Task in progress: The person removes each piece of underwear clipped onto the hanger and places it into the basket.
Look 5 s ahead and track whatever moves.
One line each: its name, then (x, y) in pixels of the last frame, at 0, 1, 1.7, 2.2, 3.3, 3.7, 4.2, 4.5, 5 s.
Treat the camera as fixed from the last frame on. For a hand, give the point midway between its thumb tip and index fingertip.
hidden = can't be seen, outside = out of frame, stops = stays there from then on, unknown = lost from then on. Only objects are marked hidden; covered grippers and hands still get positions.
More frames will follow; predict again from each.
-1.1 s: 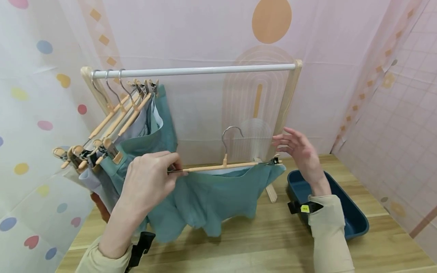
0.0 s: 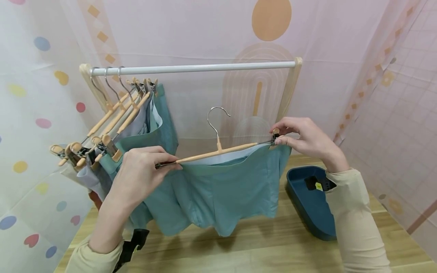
wooden clip hanger: (220, 152) (220, 145) (222, 143) (221, 141) (226, 141) (228, 139) (230, 141) (232, 143) (235, 142)
teal underwear: (222, 188) (225, 184) (219, 192) (175, 220) (197, 210) (201, 202) (202, 204) stops
left hand: (171, 164) (169, 155) (169, 154) (169, 152) (174, 149) (176, 148) (179, 147) (179, 147) (183, 149)
right hand: (262, 137) (266, 131) (268, 130) (267, 129) (267, 128) (267, 130) (262, 137) (260, 140) (257, 140)

